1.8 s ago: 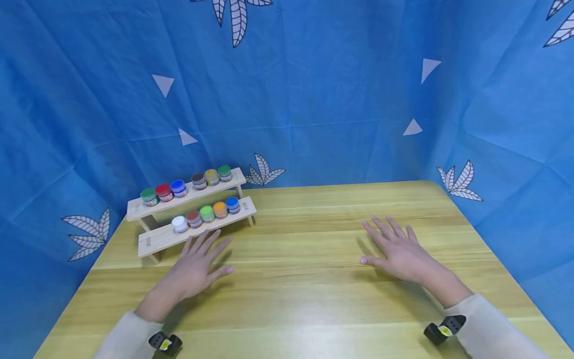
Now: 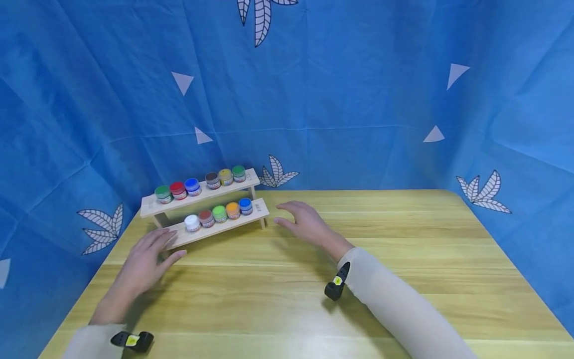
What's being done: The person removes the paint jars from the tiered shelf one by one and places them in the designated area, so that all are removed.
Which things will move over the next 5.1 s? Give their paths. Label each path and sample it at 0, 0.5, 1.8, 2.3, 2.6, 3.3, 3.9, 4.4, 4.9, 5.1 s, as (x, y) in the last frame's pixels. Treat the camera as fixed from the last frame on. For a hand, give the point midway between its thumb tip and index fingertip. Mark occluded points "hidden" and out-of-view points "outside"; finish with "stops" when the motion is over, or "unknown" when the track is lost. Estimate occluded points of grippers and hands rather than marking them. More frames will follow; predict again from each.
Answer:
wooden two-tier shelf: (204, 196) (204, 196) (207, 199) (213, 202) (218, 203) (230, 208) (240, 212) (243, 215) stops
dark green paint jar: (239, 174) (239, 174) (243, 176) (252, 181) (256, 182) (270, 191) (281, 199) (285, 201) stops
ochre yellow paint jar: (226, 177) (226, 177) (230, 180) (237, 183) (242, 184) (256, 192) (267, 198) stops
dark brown paint jar: (213, 181) (213, 181) (216, 183) (224, 186) (229, 187) (241, 193) (252, 198) stops
royal blue paint jar: (193, 186) (193, 186) (196, 189) (203, 190) (208, 191) (220, 195) (230, 198) stops
left hand: (184, 241) (185, 240) (186, 238) (190, 240) (194, 241) (203, 243) (210, 247) stops
right hand: (278, 212) (261, 212) (260, 219) (266, 225) (270, 229) (280, 242) (288, 252) (296, 252) (294, 220) (292, 204)

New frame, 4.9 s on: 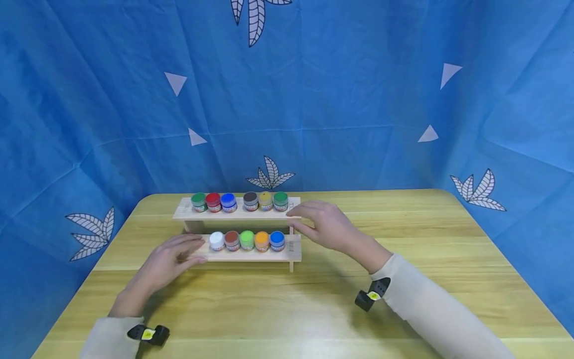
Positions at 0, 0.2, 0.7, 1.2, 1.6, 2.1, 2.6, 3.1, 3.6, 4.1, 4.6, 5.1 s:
dark green paint jar: (281, 201) (281, 201) (281, 201) (281, 200) (291, 200) (310, 199) (318, 209) (314, 217) (312, 219) stops
right hand: (290, 220) (288, 204) (282, 196) (278, 199) (288, 197) (307, 197) (315, 206) (313, 214) (310, 218) (311, 207) (300, 197) (278, 195)

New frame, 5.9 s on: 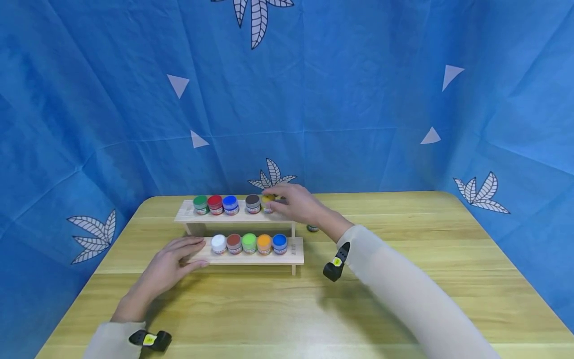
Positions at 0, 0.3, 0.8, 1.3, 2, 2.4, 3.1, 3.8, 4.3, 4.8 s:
ochre yellow paint jar: (267, 203) (269, 204) (274, 202) (284, 199) (307, 195) (323, 198) (330, 211) (329, 221) stops
right hand: (267, 200) (267, 203) (272, 201) (282, 197) (304, 193) (319, 196) (327, 207) (326, 216) stops

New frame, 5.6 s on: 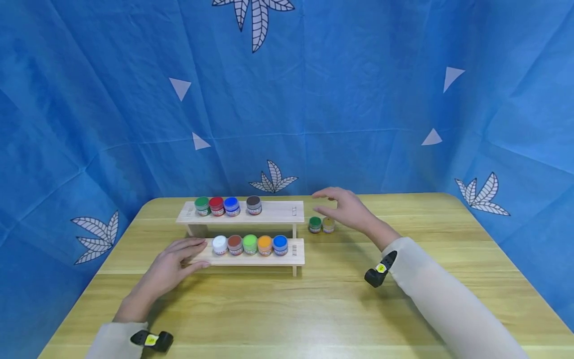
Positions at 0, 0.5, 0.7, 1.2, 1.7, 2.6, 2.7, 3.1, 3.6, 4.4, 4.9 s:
dark brown paint jar: (254, 205) (254, 205) (254, 205) (254, 205) (254, 205) (258, 205) (259, 203) (271, 199) (291, 195) (316, 196) (331, 203)
right hand: (314, 202) (287, 196) (279, 196) (265, 195) (255, 198) (256, 201) (258, 200) (269, 195) (290, 190) (315, 192) (330, 198)

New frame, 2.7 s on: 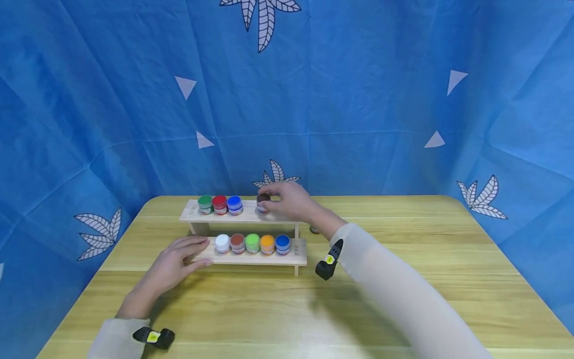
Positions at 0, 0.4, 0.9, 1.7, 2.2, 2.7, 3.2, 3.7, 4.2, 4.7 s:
dark brown paint jar: (263, 202) (275, 198) (295, 194) (320, 196) (334, 203) (344, 211) (346, 221) (344, 226) stops
right hand: (262, 199) (273, 195) (293, 189) (318, 192) (332, 199) (342, 207) (344, 216) (343, 221) (343, 219) (338, 210)

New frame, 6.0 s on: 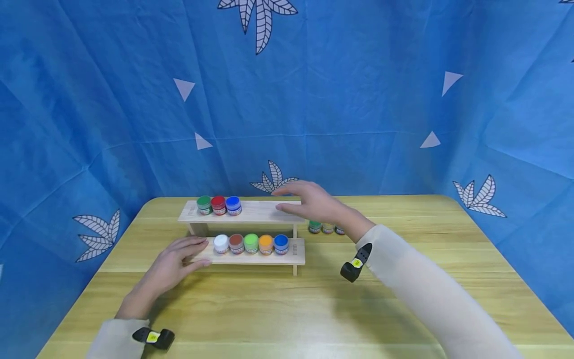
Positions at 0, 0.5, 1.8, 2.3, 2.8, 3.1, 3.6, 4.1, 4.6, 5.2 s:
royal blue paint jar: (233, 205) (233, 205) (233, 206) (237, 208) (251, 203) (262, 201) (280, 198) (302, 196) (324, 199) (344, 206)
right hand: (277, 201) (258, 198) (231, 201) (235, 205) (249, 200) (260, 197) (278, 193) (300, 193) (321, 195) (342, 201)

